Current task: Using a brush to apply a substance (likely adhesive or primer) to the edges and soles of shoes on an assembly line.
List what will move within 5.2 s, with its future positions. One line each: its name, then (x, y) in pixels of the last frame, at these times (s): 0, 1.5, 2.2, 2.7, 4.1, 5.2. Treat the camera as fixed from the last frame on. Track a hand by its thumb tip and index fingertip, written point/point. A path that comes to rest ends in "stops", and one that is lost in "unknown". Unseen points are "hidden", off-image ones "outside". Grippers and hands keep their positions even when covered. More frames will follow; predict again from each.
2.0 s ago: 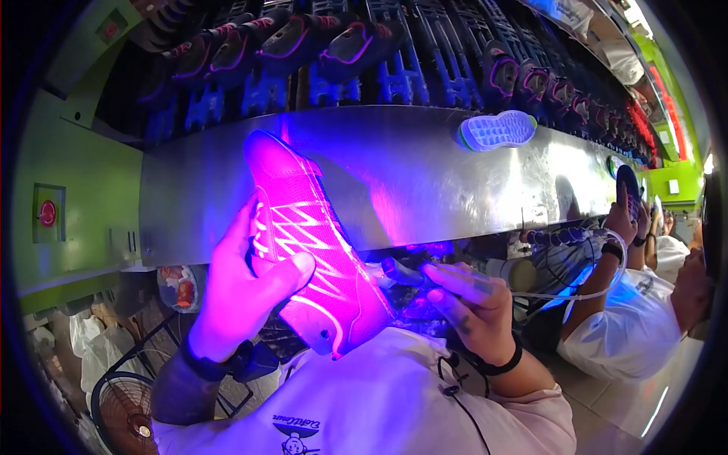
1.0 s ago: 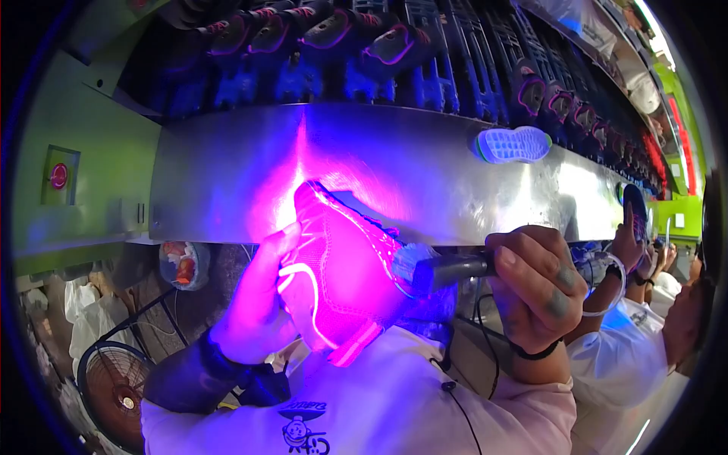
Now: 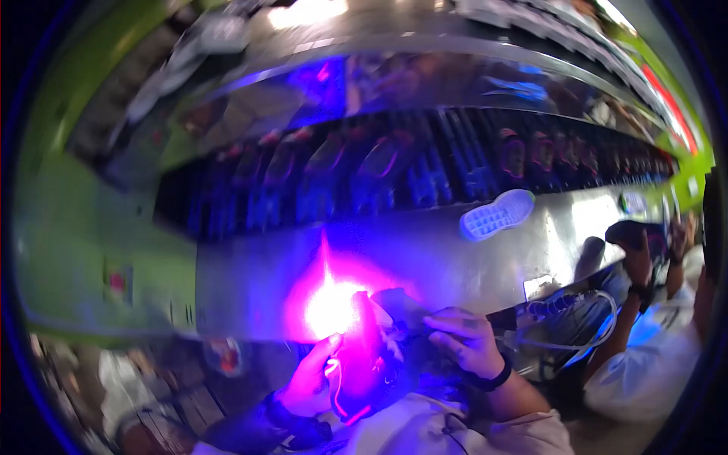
black-handled glue brush: (419, 321) (454, 267) (356, 311) (356, 322) (370, 378) (330, 317)
black shoe with pink trim: (362, 358) (464, 154) stops
black shoe with pink trim: (328, 152) (358, 150) (315, 361) (324, 364) (307, 353) (282, 315)
left hand: (337, 338)/(364, 324) (390, 167)/(377, 132) (338, 420)/(339, 405) (346, 430)/(357, 435) (340, 388)/(307, 361) (285, 348)/(264, 279)
right hand: (435, 330)/(430, 311) (462, 281)/(460, 269) (366, 326)/(365, 308) (372, 337)/(369, 319) (388, 394)/(382, 371) (347, 334)/(345, 311)

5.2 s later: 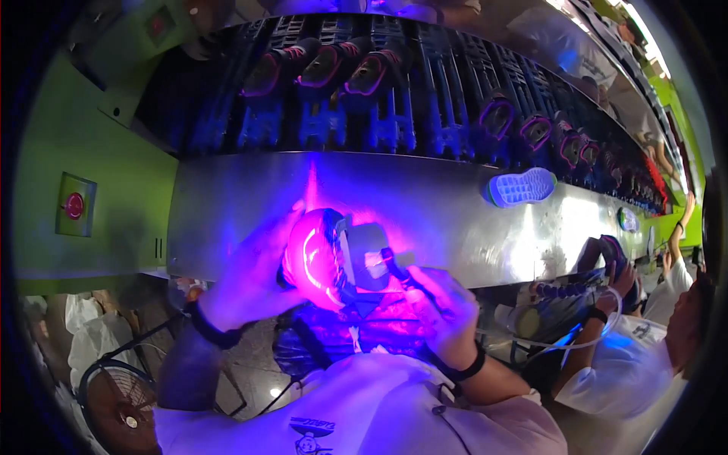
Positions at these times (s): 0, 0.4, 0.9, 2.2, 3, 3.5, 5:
black-handled glue brush: (398, 271) (418, 278) (415, 303) (392, 309) (401, 299) (408, 294) (398, 261)
black shoe with pink trim: (324, 259) (359, 317) (347, 297) (318, 276) (314, 274) (330, 294) (331, 274)
left hand: (324, 304)/(316, 210) (353, 384)/(341, 288) (348, 372)/(323, 263) (310, 289)/(294, 231) (279, 251)/(289, 229) (280, 277)/(299, 256) (320, 275)/(336, 249)
right hand: (418, 294)/(420, 266) (442, 305)/(444, 272) (429, 326)/(428, 298) (415, 334)/(412, 307) (434, 327)/(426, 295) (452, 299)/(438, 279) (419, 274)/(416, 252)

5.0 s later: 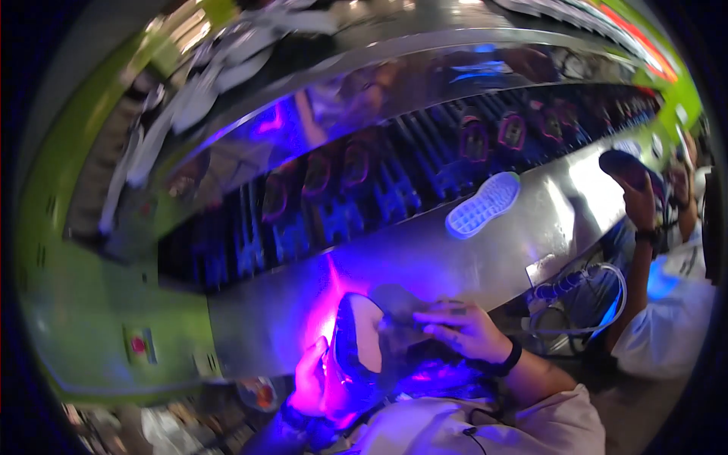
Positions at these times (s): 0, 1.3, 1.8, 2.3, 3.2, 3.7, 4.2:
black-handled glue brush: (407, 323) (442, 261) (434, 273) (361, 321) (378, 365) (364, 331) (376, 371)
black shoe with pink trim: (355, 353) (430, 153) stops
black shoe with pink trim: (318, 173) (315, 158) (278, 312) (353, 378) (355, 379) (357, 380) (351, 377)
left hand: (341, 359)/(353, 332) (339, 147)/(320, 138) (289, 335)/(237, 285) (375, 436)/(374, 430) (377, 443)/(382, 446) (380, 445)/(386, 446) (375, 438)/(381, 431)
right hand: (429, 327)/(420, 310) (453, 275)/(451, 257) (442, 287)/(441, 268) (374, 329)/(370, 312) (391, 377)/(383, 357) (383, 347)/(376, 329) (392, 384)/(383, 363)

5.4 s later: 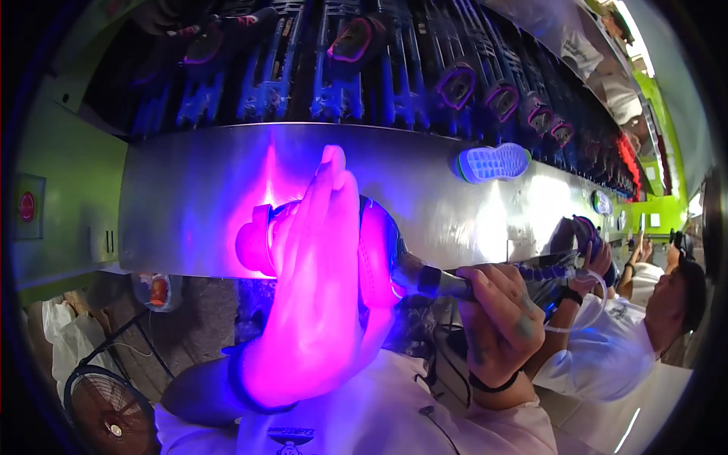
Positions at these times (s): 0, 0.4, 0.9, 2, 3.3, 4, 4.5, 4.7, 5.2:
black-handled glue brush: (441, 283) (384, 252) (386, 240) (368, 288) (355, 301) (344, 320) (325, 302) (335, 278) (416, 199)
black shoe with pink trim: (341, 250) (320, 219) (326, 304) (299, 302) (250, 277) (265, 324) (248, 328) (245, 318) (411, 57)
left hand: (372, 286)/(334, 177) (300, 268)/(284, 144) (323, 384)/(296, 269) (304, 366)/(251, 256) (209, 251)/(224, 218) (216, 297)/(286, 299) (226, 344)/(288, 345) (247, 321)/(298, 325) (407, 79)/(408, 21)
right hand: (459, 302)/(469, 272) (392, 276)/(395, 248) (416, 286)/(418, 241) (393, 313)/(393, 285) (402, 325)/(378, 296) (412, 307)/(389, 295) (358, 323)/(347, 296) (361, 299)/(352, 270) (418, 220)/(419, 203)

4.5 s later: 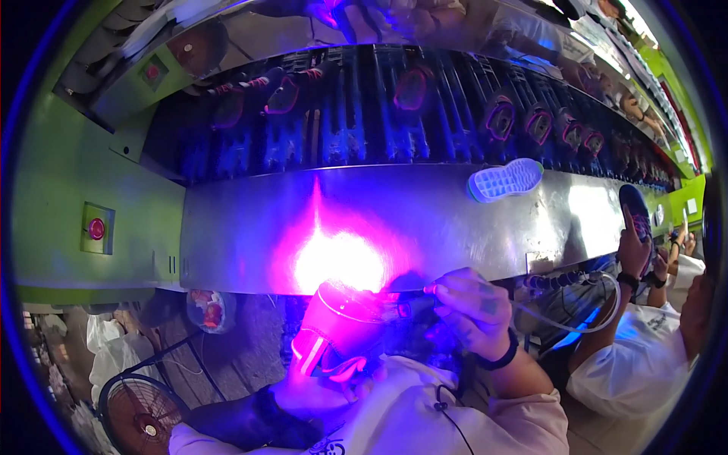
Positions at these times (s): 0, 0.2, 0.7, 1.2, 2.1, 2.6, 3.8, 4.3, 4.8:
black-handled glue brush: (412, 301) (418, 283) (472, 222) (466, 223) (462, 202) (450, 212) (414, 234) (354, 294) (350, 263)
black shoe with pink trim: (339, 332) (335, 325) (459, 102) (484, 120) stops
black shoe with pink trim: (284, 93) (284, 93) (284, 93) (284, 93) (284, 93) (284, 93) (310, 239) (287, 311) (314, 318)
left hand: (323, 343)/(374, 344) (341, 325)/(380, 330) (456, 122)/(449, 69) (429, 94)/(410, 65) (293, 213)/(294, 197) (303, 227)/(305, 212) (339, 274)/(310, 217) (334, 361)/(298, 333) (324, 388)/(345, 400)
right hand: (436, 317)/(430, 295) (437, 300)/(432, 276) (475, 239)/(475, 225) (469, 244)/(471, 226) (465, 220)/(464, 203) (455, 234)/(455, 217) (411, 253)/(417, 227) (372, 316)/(364, 295) (366, 275)/(365, 257)

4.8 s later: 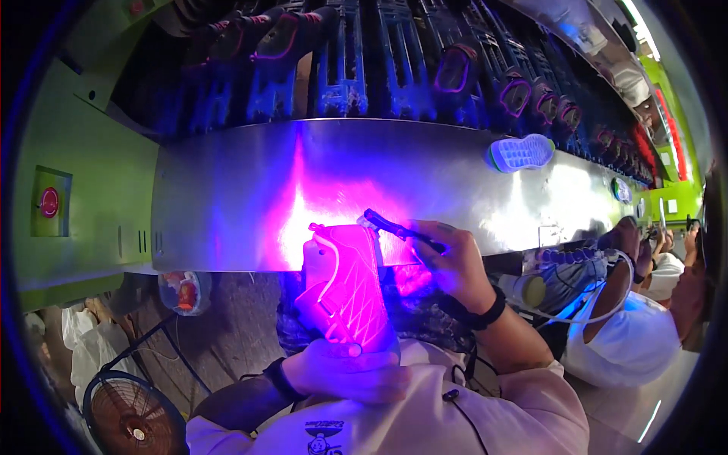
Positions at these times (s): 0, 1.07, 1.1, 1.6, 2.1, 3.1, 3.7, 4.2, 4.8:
black-handled glue brush: (395, 229) (390, 278) (393, 285) (430, 317) (473, 311) (423, 238) (424, 269) (420, 284) (409, 288)
black shoe with pink trim: (347, 296) (335, 301) (336, 301) (358, 295) (405, 274) (334, 238) (358, 302) (353, 282) (343, 300)
left hand: (364, 374)/(393, 384) (370, 391)/(388, 382) (371, 393)/(389, 384) (388, 366)/(380, 333) (419, 296)/(414, 245) (342, 315)/(310, 205) (351, 368)/(323, 262) (351, 361)/(326, 246) (344, 356)/(301, 238)
right hand: (415, 243)/(410, 223) (412, 294)/(406, 268) (414, 301)/(407, 275) (452, 337)/(447, 309) (486, 331)/(493, 302) (440, 265)/(442, 230) (453, 297)/(450, 262) (432, 310)/(433, 280) (433, 313)/(431, 283)

